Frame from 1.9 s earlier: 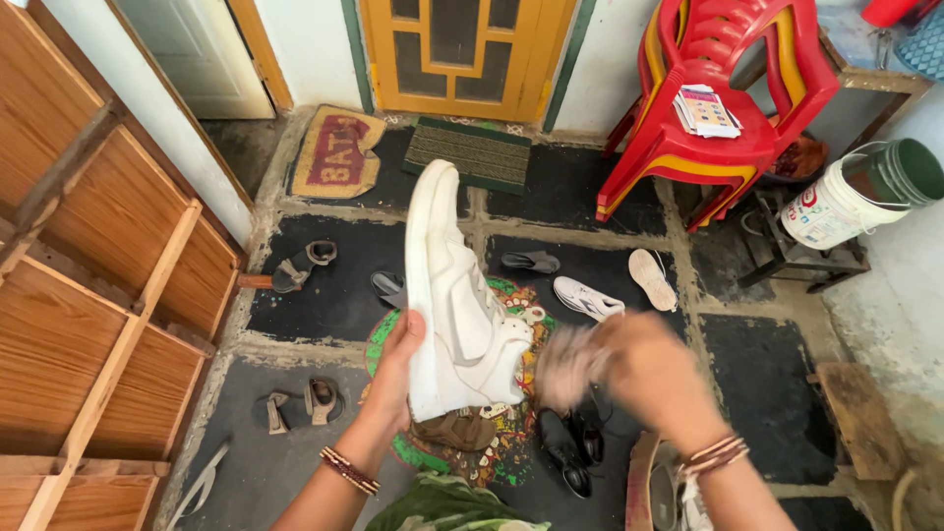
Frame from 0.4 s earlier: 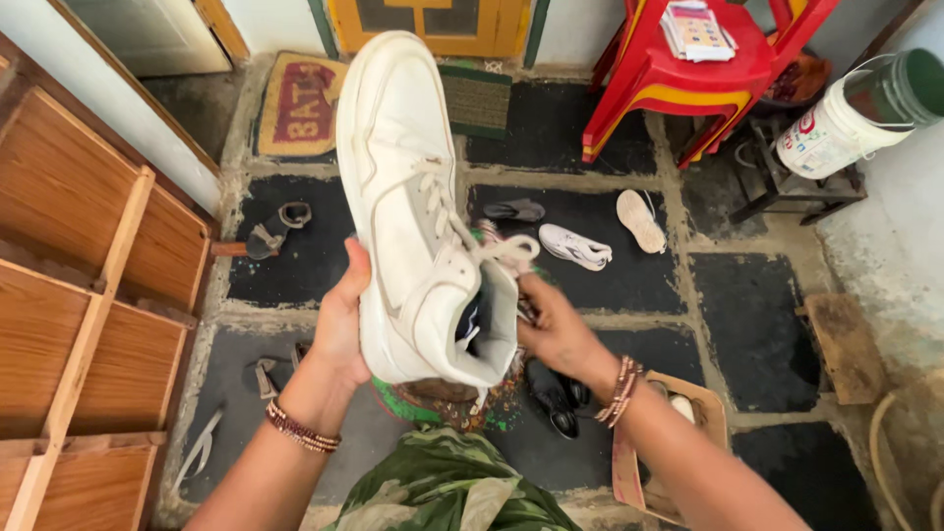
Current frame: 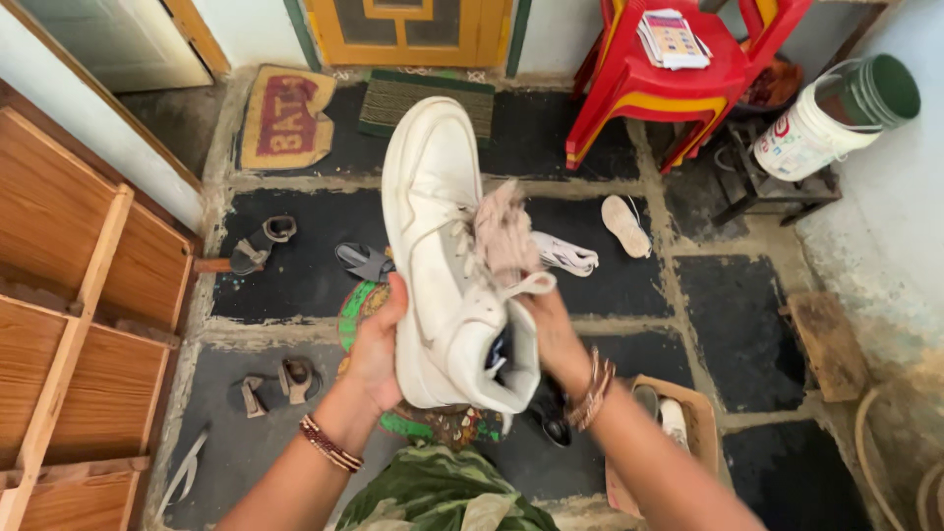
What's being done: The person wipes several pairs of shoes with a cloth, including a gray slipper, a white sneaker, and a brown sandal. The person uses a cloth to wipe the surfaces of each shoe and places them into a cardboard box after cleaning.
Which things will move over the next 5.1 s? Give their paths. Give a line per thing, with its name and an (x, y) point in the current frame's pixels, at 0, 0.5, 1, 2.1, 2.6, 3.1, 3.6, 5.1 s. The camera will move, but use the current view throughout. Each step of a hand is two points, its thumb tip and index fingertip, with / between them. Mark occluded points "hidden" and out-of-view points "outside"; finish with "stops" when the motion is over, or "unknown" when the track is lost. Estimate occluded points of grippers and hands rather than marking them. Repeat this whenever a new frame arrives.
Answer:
white high-top sneaker: (448, 265) (410, 261) (392, 240) (396, 259) (440, 302) (437, 332) (447, 321) (440, 297)
pink patterned cloth: (504, 236) (501, 334) (398, 365) (440, 352) (480, 250) (390, 273) (411, 284) (386, 388)
left hand: (395, 275)/(458, 276) (358, 269)/(412, 250) (350, 272)/(431, 260) (348, 274)/(410, 259) (393, 282)/(444, 290) (403, 296)/(452, 304) (423, 299)/(435, 279) (404, 334)/(416, 304)
right hand: (508, 291)/(498, 268) (479, 380)/(479, 330) (461, 382)/(439, 363) (468, 368)/(465, 360) (482, 328)/(474, 297) (474, 300)/(443, 285) (474, 275)/(420, 272) (423, 408)/(421, 405)

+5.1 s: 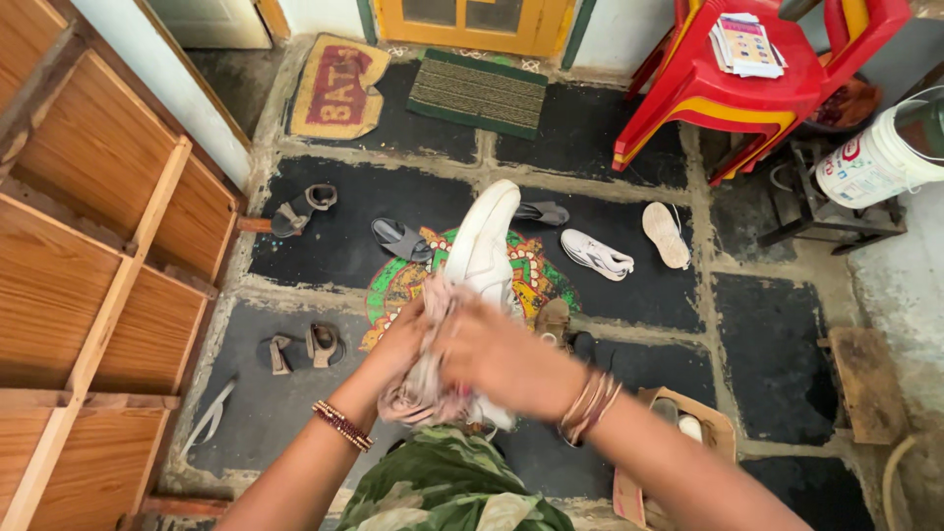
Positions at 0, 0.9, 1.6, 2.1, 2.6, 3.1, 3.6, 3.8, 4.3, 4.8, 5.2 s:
white high-top sneaker: (479, 280) (468, 265) (423, 240) (469, 273) (475, 314) (496, 282) (466, 257) (455, 264) (500, 327) (546, 340) (567, 300)
pink patterned cloth: (425, 361) (522, 230) (397, 302) (450, 262) (468, 245) (555, 220) (553, 349) (532, 363) (475, 181) (556, 201) (634, 281)
left hand: (440, 312)/(455, 284) (409, 245)/(484, 259) (402, 274)/(426, 267) (453, 287)/(455, 271) (456, 308)/(449, 299) (445, 272)/(477, 270) (409, 255)/(475, 245) (403, 256)/(455, 244) (460, 256)/(468, 231) (529, 296)/(532, 255) (520, 272)/(558, 284)
right hand: (459, 386)/(456, 382) (525, 274)/(531, 223) (442, 297)/(423, 277) (479, 303)/(473, 292) (497, 289)/(495, 270) (526, 289)/(529, 241) (534, 369)/(547, 338) (514, 391)/(521, 374) (491, 230)/(488, 188) (600, 235)/(585, 202) (596, 343)/(620, 295)

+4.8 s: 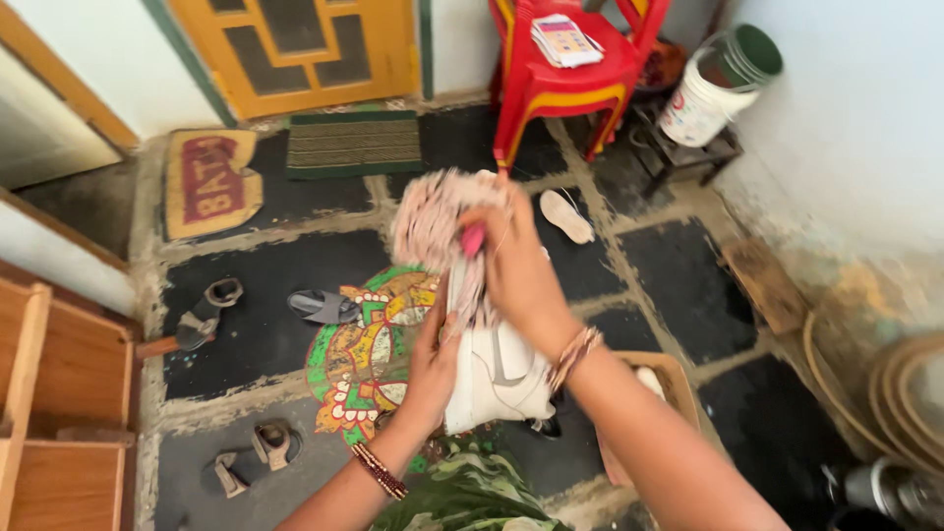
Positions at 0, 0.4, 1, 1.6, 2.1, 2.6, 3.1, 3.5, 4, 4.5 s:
white high-top sneaker: (487, 354) (492, 311) (529, 306) (552, 293) (571, 295) (569, 258) (568, 278) (584, 323) (608, 288) (594, 295)
pink patterned cloth: (445, 229) (546, 273) (581, 361) (586, 287) (612, 279) (550, 295) (546, 333) (626, 187) (760, 217) (783, 221)
left hand: (457, 320)/(448, 282) (439, 303)/(480, 299) (491, 303)/(523, 305) (531, 299)/(532, 273) (548, 304)/(546, 260) (551, 304)/(538, 259) (536, 307)/(531, 264) (567, 305)/(562, 263) (584, 318)/(585, 260) (590, 345)/(592, 266)
right hand: (494, 245)/(470, 222) (534, 340)/(539, 289) (607, 366)/(604, 339) (590, 371)/(600, 314) (601, 319)/(628, 285) (580, 331)/(586, 271) (558, 391)/(558, 331) (628, 254)/(652, 195) (815, 219)/(799, 214) (802, 250)/(807, 240)

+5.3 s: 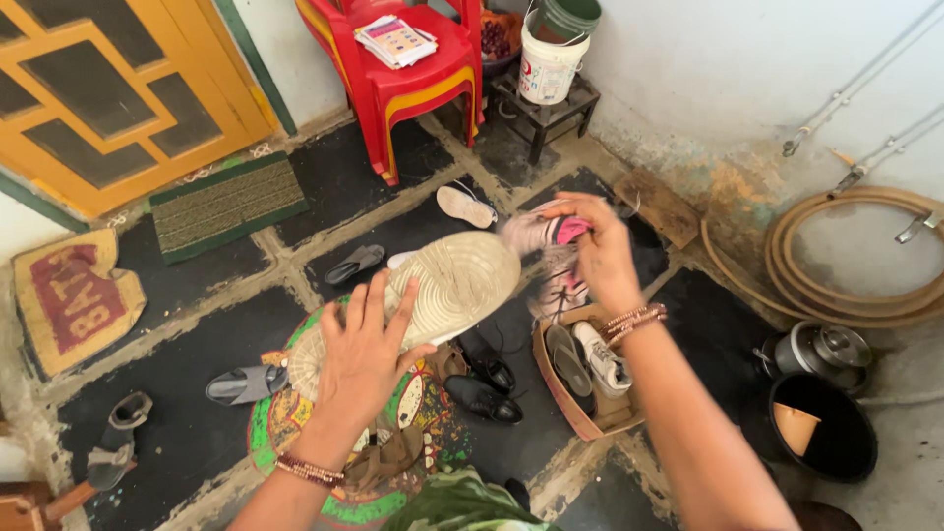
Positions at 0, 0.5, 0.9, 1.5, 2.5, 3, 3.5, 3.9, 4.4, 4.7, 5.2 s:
white high-top sneaker: (428, 302) (409, 306) (410, 309) (408, 326) (346, 312) (385, 289) (385, 322) (423, 366) (429, 306) (443, 367) (432, 366)
pink patterned cloth: (553, 251) (436, 305) (557, 252) (463, 238) (468, 420) (441, 367) (474, 317) (450, 226) (400, 383) (399, 301) (403, 290)
left hand: (434, 348)/(411, 278) (425, 355)/(372, 272) (419, 362)/(367, 272) (425, 376)/(369, 290) (322, 319)/(369, 311) (331, 310)/(395, 297) (331, 316)/(391, 309) (372, 335)/(437, 338) (399, 338)/(438, 339) (410, 349)/(428, 337) (384, 329)/(436, 334)
right hand: (587, 233)/(561, 204) (468, 323)/(445, 306) (579, 238)/(558, 212) (493, 265)/(494, 253) (503, 421)/(485, 417) (386, 436)/(374, 428) (507, 350)/(499, 342) (453, 252)/(450, 224) (421, 434)/(398, 457) (433, 304)/(406, 309) (467, 291)/(412, 291)

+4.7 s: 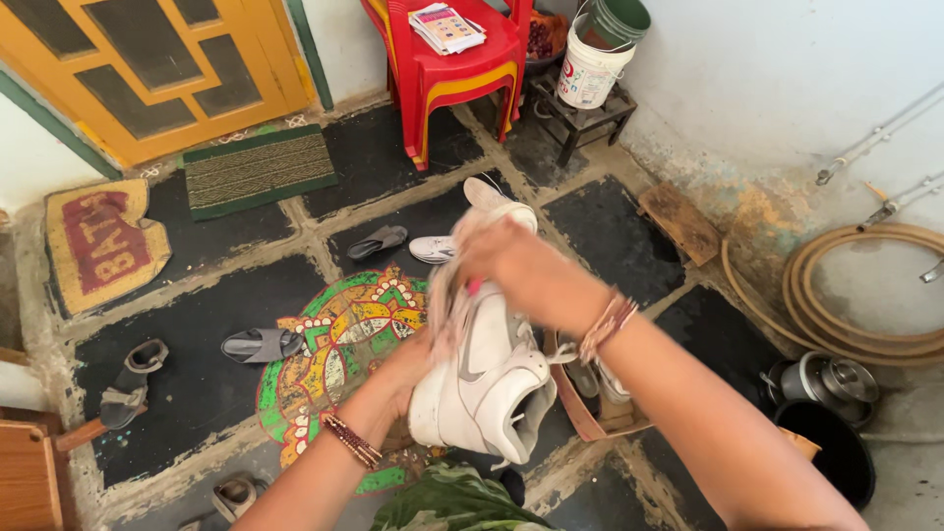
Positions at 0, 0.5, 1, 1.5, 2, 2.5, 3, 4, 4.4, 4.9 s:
white high-top sneaker: (481, 347) (474, 343) (443, 296) (465, 293) (468, 247) (486, 285) (487, 280) (452, 278) (487, 281) (488, 267)
pink patterned cloth: (460, 273) (467, 263) (514, 317) (514, 255) (452, 307) (536, 163) (549, 200) (500, 239) (509, 172) (470, 240)
left hand: (452, 324)/(468, 315) (433, 301)/(479, 313) (382, 282)/(456, 280) (421, 274)/(388, 241) (421, 312)/(420, 276) (447, 327)/(444, 279) (440, 333)/(443, 297) (415, 332)/(414, 293) (451, 337)/(448, 276) (451, 320)/(452, 277)
right hand: (493, 280)/(467, 281) (528, 271)/(476, 264) (531, 336)/(514, 316) (526, 306)/(516, 287) (461, 376)/(458, 317) (541, 209)/(541, 181) (546, 231)/(556, 185) (496, 289)/(507, 234) (521, 203)/(521, 154) (499, 286)/(500, 219)

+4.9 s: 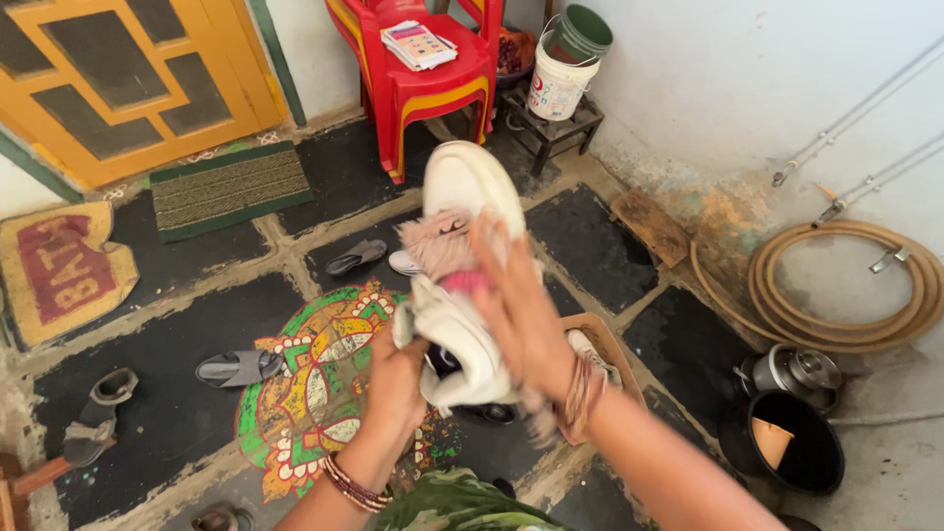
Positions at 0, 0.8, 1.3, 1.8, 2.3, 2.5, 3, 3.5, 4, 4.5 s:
white high-top sneaker: (466, 280) (466, 286) (456, 291) (453, 288) (445, 291) (446, 292) (454, 294) (462, 369) (460, 357) (493, 320)
pink patterned cloth: (447, 254) (586, 241) (607, 267) (635, 278) (641, 307) (643, 319) (612, 355) (528, 291) (496, 288) (547, 283)
left hand: (433, 335)/(431, 291) (422, 334)/(422, 282) (413, 335)/(413, 285) (409, 332)/(407, 282) (398, 341)/(398, 286) (403, 338)/(402, 287) (410, 331)/(411, 288) (424, 370)/(433, 322) (422, 365)/(426, 313) (454, 366)/(464, 314)
right hand: (478, 296)/(474, 233) (624, 205)/(601, 179) (605, 261)/(601, 216) (667, 220)/(655, 198) (614, 280)/(599, 246) (634, 291)/(616, 254) (658, 324)/(626, 288) (564, 264)/(530, 254) (649, 270)/(640, 261) (549, 253)/(549, 215)

